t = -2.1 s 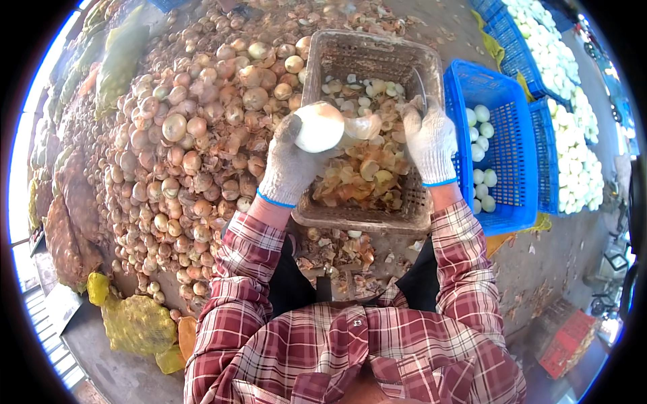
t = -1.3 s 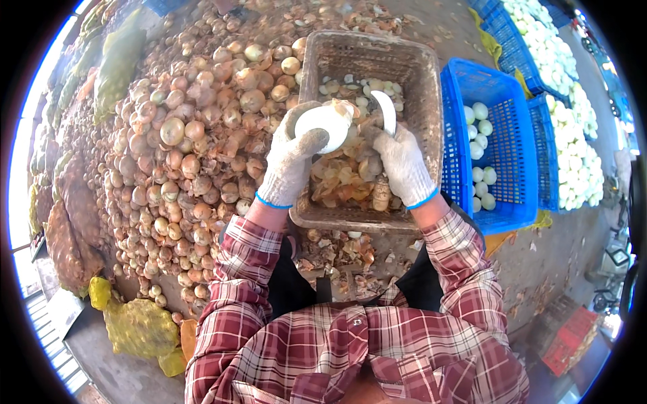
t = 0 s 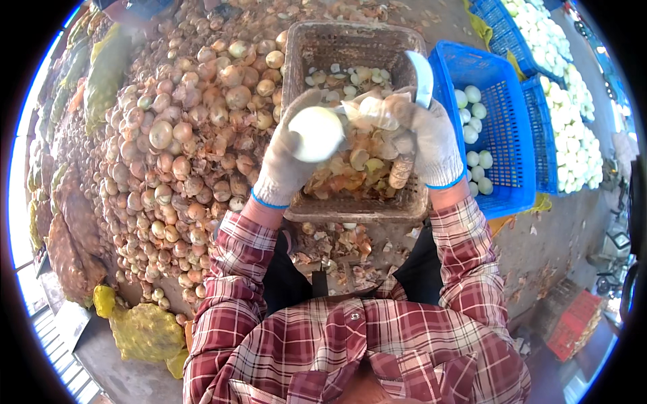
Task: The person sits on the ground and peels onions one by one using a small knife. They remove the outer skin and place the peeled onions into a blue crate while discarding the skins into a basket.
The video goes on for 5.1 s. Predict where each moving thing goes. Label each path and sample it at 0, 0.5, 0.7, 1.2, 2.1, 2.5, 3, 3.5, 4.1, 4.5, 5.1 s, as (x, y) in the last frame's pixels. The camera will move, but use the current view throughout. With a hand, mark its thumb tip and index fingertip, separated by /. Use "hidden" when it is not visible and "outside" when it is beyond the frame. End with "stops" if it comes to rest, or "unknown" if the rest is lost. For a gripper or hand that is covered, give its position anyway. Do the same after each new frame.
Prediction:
small curved knife: (422, 96) (402, 115) (396, 120) (387, 129) (317, 162) (291, 217) (322, 288) (332, 267) (338, 222) (374, 207) (441, 177)
onion: (315, 134) (380, 94) (505, 111) hidden hidden hidden hidden hidden hidden hidden hidden
onion: hidden hidden hidden hidden (194, 178) (258, 248) (275, 273) (287, 282) (316, 277) (314, 262) (305, 283)
left hand: (288, 131)/(318, 93) (363, 65)/(393, 72) (480, 79)/(471, 55) (188, 232)/(195, 230) (190, 189)/(199, 185) (273, 278)/(246, 215) (299, 306)/(254, 226) (320, 309)/(267, 238) (314, 268)/(328, 245) (280, 261)/(319, 242) (295, 298)/(303, 256)
right hand: (394, 105)/(382, 104) (353, 165)/(352, 155) (370, 165)/(367, 159) (373, 138)/(374, 141) (309, 175)/(309, 174) (278, 241)/(271, 224) (346, 293)/(335, 279) (348, 270)/(350, 268) (339, 258)/(336, 234) (326, 321)/(323, 313) (416, 209)/(424, 187)

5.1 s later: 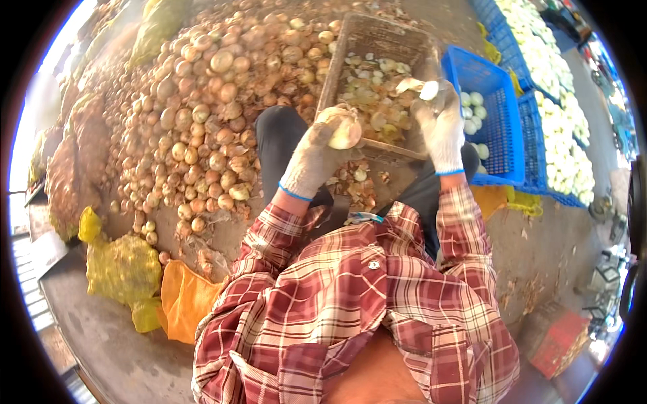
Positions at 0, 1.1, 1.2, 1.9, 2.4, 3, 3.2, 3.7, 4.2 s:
small curved knife: (437, 81) (406, 106) (405, 102) (366, 152) (370, 132) (373, 142) (374, 136) (384, 137) (380, 143)
onion: (340, 128) (332, 125) (331, 121) (312, 104) (339, 122) (337, 118) (344, 122) (347, 116) (351, 126)
left hand: (332, 129)/(341, 113) (325, 126)/(336, 101) (318, 118)/(334, 96) (277, 101)/(321, 91) (355, 133)/(327, 94) (352, 128)/(325, 97) (360, 138)/(327, 100) (318, 106)/(356, 105) (337, 122)/(359, 103)
right hand: (422, 101)/(426, 91) (405, 120)/(410, 116) (405, 118)/(411, 113) (368, 170)/(370, 148) (377, 152)/(380, 131) (383, 162)/(382, 139) (380, 152)/(384, 133) (378, 150)/(371, 148) (381, 166)/(373, 161)

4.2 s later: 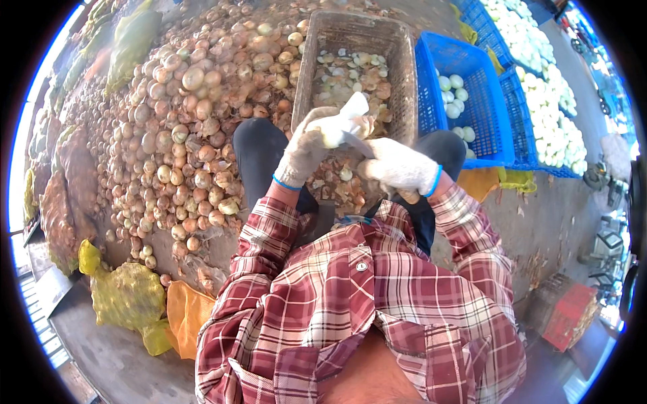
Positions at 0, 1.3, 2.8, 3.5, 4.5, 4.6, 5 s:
small curved knife: (360, 146) (435, 117) (349, 145) (388, 123) (350, 139) (350, 142) (385, 115)
onion: (330, 131) (428, 90) hidden hidden hidden hidden hidden
onion: hidden hidden (227, 140) (321, 143) (344, 142) (342, 146) (318, 122)
left hand: (313, 130)/(336, 106) (362, 122)/(360, 116) (221, 144)/(221, 130) (331, 157)/(317, 119) (348, 153)/(343, 123) (347, 158)/(345, 127) (323, 134)/(315, 102)
right hand: (363, 170)/(355, 165) (428, 128)/(428, 123) (336, 173)/(339, 165) (393, 126)/(398, 122) (371, 151)/(375, 139) (371, 148)/(375, 140) (377, 137)/(373, 123)

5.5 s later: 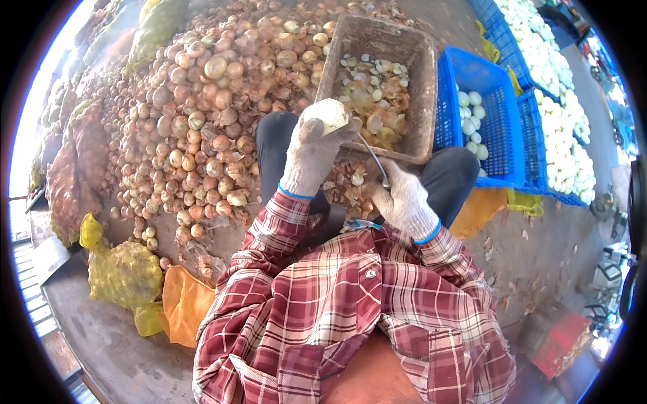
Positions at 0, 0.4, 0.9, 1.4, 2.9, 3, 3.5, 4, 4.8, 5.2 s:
small curved knife: (377, 162) (377, 145) (402, 129) (383, 148) (484, 134) (438, 143) (368, 180) (279, 150) (397, 108) (443, 130)
onion: (326, 118) (343, 124) (339, 117) (346, 121) hidden hidden hidden hidden hidden hidden
onion: (237, 198) (237, 198) (237, 198) (237, 198) (237, 198) (237, 198) (246, 198) (257, 144) (381, 138) (346, 133)
left hand: (316, 123)/(332, 103) (354, 138)/(324, 106) (321, 123)/(341, 101) (352, 137)/(345, 97) (221, 185)/(219, 191) (220, 204)/(226, 208) (241, 192)/(247, 195) (256, 161)/(254, 126) (385, 169)/(375, 108) (330, 118)/(349, 116)
right hand: (371, 186)/(372, 166) (375, 165)/(379, 149) (393, 151)/(387, 145) (383, 173)/(378, 158) (465, 144)/(464, 138) (422, 161)/(418, 158) (355, 209)/(360, 201) (298, 153)/(287, 133) (407, 126)/(379, 130) (392, 140)/(398, 112)

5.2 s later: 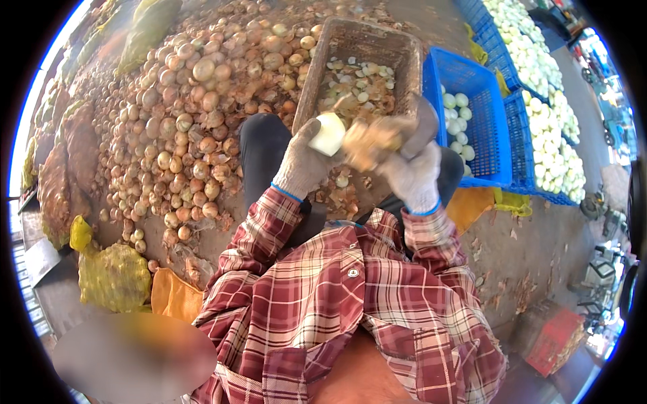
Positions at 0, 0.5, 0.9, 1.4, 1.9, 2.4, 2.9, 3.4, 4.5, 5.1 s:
small curved knife: (423, 129) (344, 140) (397, 113) (338, 169) (347, 144) (367, 144) (383, 142) (372, 153) (365, 181) (266, 127)
onion: (328, 134) (335, 147) (316, 129) (294, 119) (315, 127) (321, 136) (315, 130) (335, 133) hidden hidden
onion: hidden hidden hidden hidden hidden hidden hidden hidden (266, 231) (186, 170)
left hand: (311, 119)/(331, 118) (339, 159)/(337, 128) (327, 142)/(309, 104) (275, 120)/(305, 98) (339, 141)/(303, 104) (308, 135)/(329, 113) (303, 121)/(328, 107) (324, 131)/(343, 109) (288, 231)/(272, 232) (228, 182)/(219, 132)
right hand: (371, 140)/(378, 112) (355, 152)/(353, 132) (398, 130)/(403, 123) (339, 192)/(339, 173) (360, 162)/(362, 140) (359, 159)/(350, 154) (380, 171)/(371, 165) (374, 179)/(362, 170) (353, 211)/(359, 205) (257, 158)/(262, 140)

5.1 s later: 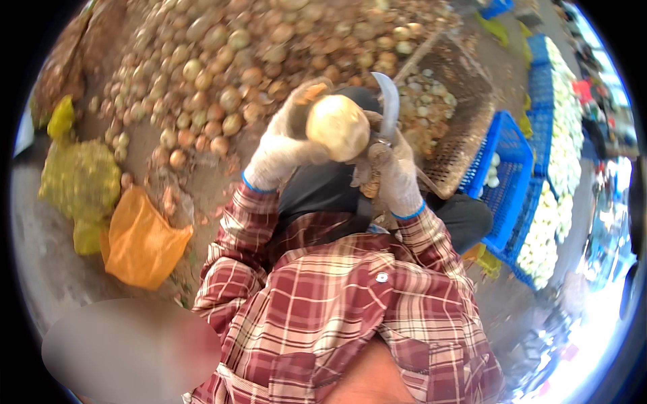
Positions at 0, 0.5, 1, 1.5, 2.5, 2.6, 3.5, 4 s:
small curved knife: (388, 116) (463, 175) (431, 191) (416, 175) (417, 158) (414, 159) (456, 162) (419, 174)
onion: (337, 127) (410, 158) (417, 159) (420, 163) (415, 145) (414, 147) (415, 158) (420, 168)
left hand: (327, 151)/(326, 85) (421, 164)/(414, 124) (421, 188)/(417, 126) (429, 187)/(417, 141) (420, 166)/(410, 113) (421, 168)/(409, 116) (425, 183)/(415, 147) (426, 174)/(422, 146)
right hand: (375, 145)/(363, 120) (426, 191)/(441, 161) (431, 205)/(455, 175) (427, 193)/(447, 166) (435, 175)/(446, 158) (433, 175)/(444, 159) (429, 174)/(432, 164) (431, 194)/(441, 187)

